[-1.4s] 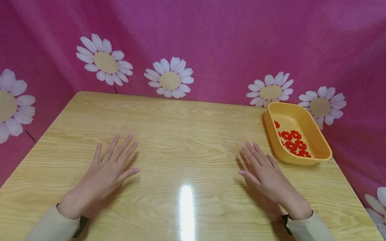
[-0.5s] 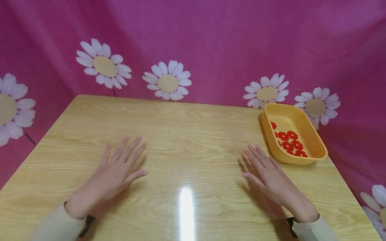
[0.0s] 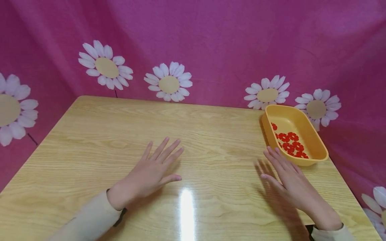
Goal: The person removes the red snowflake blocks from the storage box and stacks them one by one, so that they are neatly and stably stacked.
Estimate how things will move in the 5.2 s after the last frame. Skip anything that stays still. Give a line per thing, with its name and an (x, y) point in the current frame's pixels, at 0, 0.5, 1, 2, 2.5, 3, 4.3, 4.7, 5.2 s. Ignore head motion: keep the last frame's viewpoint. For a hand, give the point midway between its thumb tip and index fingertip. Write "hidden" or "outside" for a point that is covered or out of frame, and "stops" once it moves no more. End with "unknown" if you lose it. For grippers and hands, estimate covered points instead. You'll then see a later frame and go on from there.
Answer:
yellow plastic storage box: (294, 135) (294, 135) (294, 135) (294, 134) (292, 135) (286, 138) (256, 146) (246, 146) (235, 147)
right hand: (262, 161) (288, 151) (305, 137) (300, 122) (302, 124) (301, 131) (281, 150) (272, 156) (260, 163)

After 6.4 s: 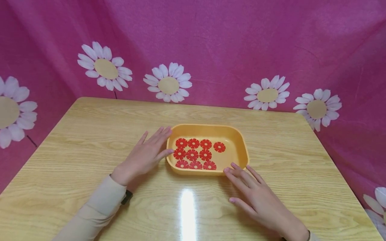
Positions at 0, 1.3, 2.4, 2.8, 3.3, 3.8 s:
red snowflake block: (220, 147) (220, 147) (215, 148) (215, 147) (215, 147) (232, 135)
right hand: (228, 182) (222, 162) (215, 145) (214, 147) (212, 147) (230, 134)

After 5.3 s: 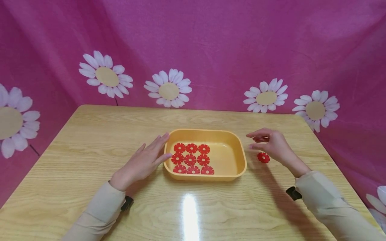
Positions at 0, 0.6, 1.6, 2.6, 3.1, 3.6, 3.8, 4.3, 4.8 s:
red snowflake block: (207, 171) (207, 171) (207, 170) (209, 167) (235, 148) (263, 154) (264, 156) stops
right hand: (247, 141) (213, 161) (207, 169) (210, 165) (235, 147) (261, 151) (262, 153) stops

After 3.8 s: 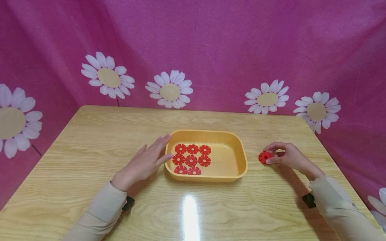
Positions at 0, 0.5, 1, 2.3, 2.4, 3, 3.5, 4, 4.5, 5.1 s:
red snowflake block: (204, 161) (204, 161) (204, 161) (204, 161) (204, 161) (205, 160) (205, 160) (206, 159) (227, 145) (264, 148)
right hand: (263, 154) (264, 153) (266, 153) (211, 155) (208, 157) (205, 160) (206, 159) (207, 158) (227, 145) (262, 146)

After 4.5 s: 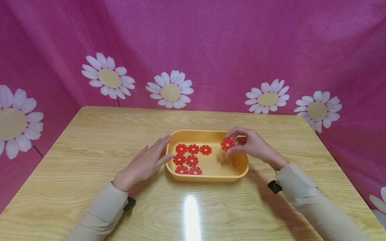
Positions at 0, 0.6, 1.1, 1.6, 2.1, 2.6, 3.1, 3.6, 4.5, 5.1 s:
red snowflake block: (227, 145) (265, 148) (269, 155) (267, 156) stops
red snowflake block: (206, 150) (206, 150) (206, 150) (206, 150) (206, 150) (206, 150) (206, 150) (205, 150) (205, 154) (234, 139)
right hand: (228, 145) (263, 145) (266, 152) (265, 153) (261, 145) (232, 140) (209, 146) (207, 149) (206, 154) (233, 139)

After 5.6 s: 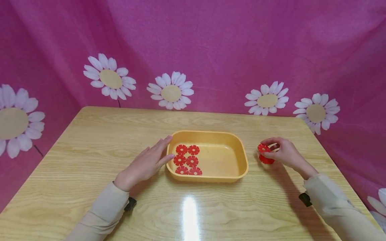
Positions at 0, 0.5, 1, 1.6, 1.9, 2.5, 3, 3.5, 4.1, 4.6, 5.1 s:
red snowflake block: (264, 149) (266, 156) stops
red snowflake block: (195, 172) (195, 172) (195, 172) (195, 172) (195, 172) (195, 172) (196, 171) (198, 169) (223, 149) (262, 146) (268, 155)
right hand: (260, 147) (264, 154) (260, 148) (226, 147) (207, 156) (195, 169) (196, 169) (198, 168) (223, 149) (259, 143) (266, 152)

